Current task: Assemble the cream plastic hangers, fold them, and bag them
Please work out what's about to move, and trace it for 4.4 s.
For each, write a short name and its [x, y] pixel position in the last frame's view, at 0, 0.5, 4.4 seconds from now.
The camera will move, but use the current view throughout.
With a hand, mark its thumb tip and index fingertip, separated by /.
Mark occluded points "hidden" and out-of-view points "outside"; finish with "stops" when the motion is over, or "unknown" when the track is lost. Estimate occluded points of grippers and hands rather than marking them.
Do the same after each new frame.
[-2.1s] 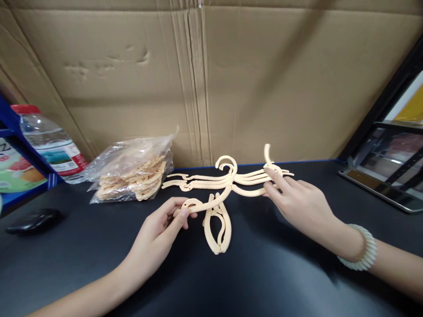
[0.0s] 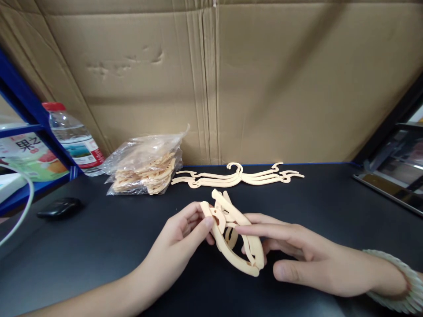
cream plastic folding hanger: [233, 234] [233, 241] [247, 218]
left hand: [218, 216]/[217, 224] [221, 218]/[221, 216] unknown
right hand: [273, 270]/[239, 228] [271, 272]/[237, 241] [279, 182]/[273, 179]

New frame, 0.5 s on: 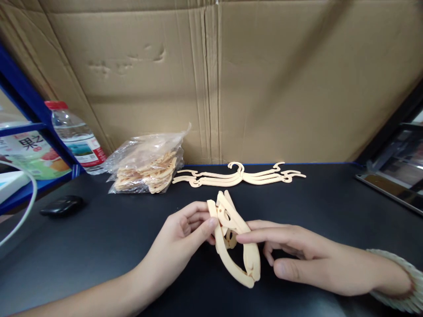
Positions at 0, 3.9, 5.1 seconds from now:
cream plastic folding hanger: [235, 240] [249, 217] [249, 217]
cream plastic folding hanger: [242, 180] [242, 180] [261, 152]
right hand: [274, 271]/[239, 240] [281, 182]/[275, 179] [286, 180]/[280, 179]

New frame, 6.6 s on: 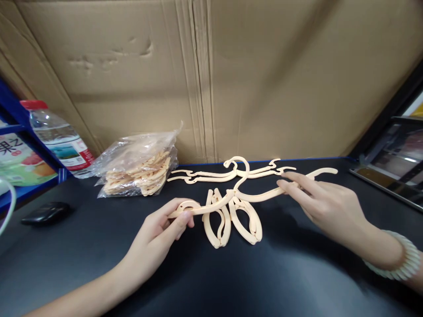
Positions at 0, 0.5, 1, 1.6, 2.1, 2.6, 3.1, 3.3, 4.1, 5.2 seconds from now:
cream plastic folding hanger: [217, 220] [217, 220] [217, 220] [217, 220] [217, 220] [217, 220] [217, 220] [217, 220] [216, 215] [215, 207]
cream plastic folding hanger: [245, 218] [245, 218] [245, 218] [245, 218] [245, 218] [245, 218] [245, 218] [245, 218] [243, 216] [241, 206]
cream plastic folding hanger: [234, 193] [236, 195] [232, 192] [238, 244] [238, 244] [238, 245] [246, 247] [267, 210] [263, 203] [263, 198]
left hand: [194, 210]/[198, 215] [194, 210]/[198, 215] [192, 209]/[193, 212] [215, 236]/[206, 250] [223, 247]/[222, 242] [225, 245]/[223, 244] [226, 250]/[229, 238] [214, 245]/[224, 237] [226, 297]/[242, 242] [213, 251]/[230, 226]
right hand: [302, 189]/[282, 186] [299, 194]/[278, 192] [283, 193]/[276, 182] [280, 216]/[274, 215] [276, 289]/[239, 240] outside/[237, 257] [283, 300]/[242, 247] [277, 222]/[256, 206] [271, 269]/[246, 222] [285, 176]/[276, 176]

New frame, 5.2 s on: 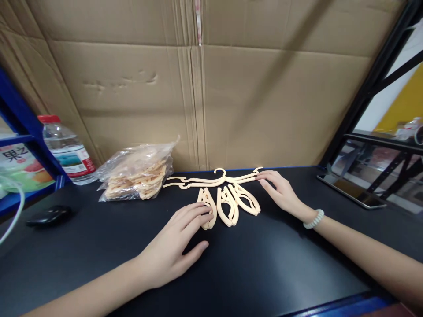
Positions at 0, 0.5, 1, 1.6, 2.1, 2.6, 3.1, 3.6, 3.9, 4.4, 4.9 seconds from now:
cream plastic folding hanger: [225, 180] [225, 180] [223, 178] [224, 171] [235, 148] [219, 173] [221, 175] [225, 184] [223, 183] [221, 199] [223, 188]
left hand: [203, 239]/[216, 218] [200, 235]/[212, 218] [198, 224]/[210, 215] [195, 210]/[205, 205] [188, 202]/[187, 192] [191, 203]/[185, 180] [192, 198]/[192, 191] [191, 196]/[189, 191] [191, 195]/[188, 189] [194, 197]/[190, 184] [193, 191]/[190, 181]
right hand: [261, 180]/[255, 180] [268, 177]/[262, 178] [251, 179]/[248, 177] [253, 176]/[253, 178] [265, 166]/[265, 166] [258, 184]/[254, 183] [263, 183]/[257, 181] [271, 184]/[256, 180] [263, 184]/[254, 178] [258, 187]/[249, 182] [260, 183]/[252, 175]

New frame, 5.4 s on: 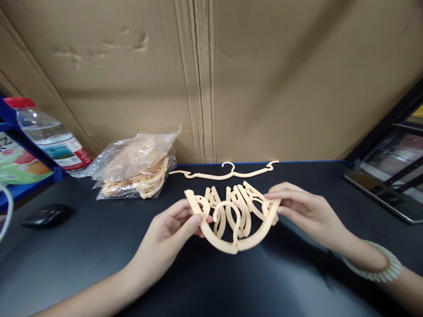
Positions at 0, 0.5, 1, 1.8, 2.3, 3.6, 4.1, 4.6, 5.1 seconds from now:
cream plastic folding hanger: [215, 212] [215, 212] [215, 212] [215, 212] [215, 212] [209, 202] [206, 204] stops
cream plastic folding hanger: [239, 211] [239, 211] [239, 211] [239, 211] [239, 211] [231, 201] stops
cream plastic folding hanger: [258, 203] [258, 203] [258, 203] [258, 203] [258, 203] [252, 196] stops
cream plastic folding hanger: [235, 236] [230, 240] [229, 240] [233, 238] [283, 195] [272, 191] [272, 195] stops
cream plastic folding hanger: [232, 173] [232, 173] [232, 173] [232, 173] [232, 173] [232, 173] [232, 173] [234, 169] [249, 168]
left hand: [205, 214]/[210, 212] [220, 229]/[220, 231] [221, 236]/[227, 232] [220, 232]/[219, 216] [204, 221]/[210, 207] [220, 259]/[234, 221] [210, 244]/[224, 218] [207, 246]/[223, 224] [189, 207]/[180, 183]
right hand: [277, 207]/[266, 199] [255, 245]/[249, 237] [255, 265]/[230, 239] [257, 267]/[232, 237] [282, 184]/[292, 200] [248, 230]/[238, 196] [268, 167]/[260, 164] [264, 167]/[264, 169] [298, 180]/[296, 181]

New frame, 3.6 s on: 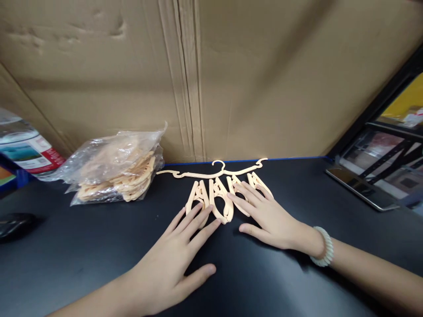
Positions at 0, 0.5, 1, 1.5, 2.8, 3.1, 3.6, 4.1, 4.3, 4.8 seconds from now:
cream plastic folding hanger: [222, 171] [222, 171] [222, 168] [235, 167] [222, 186] [220, 184] [225, 192] [229, 229] [220, 244] [219, 243]
left hand: [210, 261]/[224, 221] [199, 246]/[213, 218] [195, 249]/[212, 224] [176, 210]/[166, 184] [187, 220]/[190, 207] [185, 218]/[188, 205] [182, 212]/[182, 209] [189, 212]/[184, 225] [199, 224]/[196, 236] [205, 233]/[205, 239]
right hand: [238, 229]/[228, 195] [256, 165]/[249, 162] [253, 165]/[253, 167] [284, 177]/[283, 177] [280, 192]/[269, 190] [273, 197]/[264, 194] [269, 197]/[265, 188] [270, 191]/[276, 195] [257, 214]/[256, 212] [257, 286]/[223, 246]

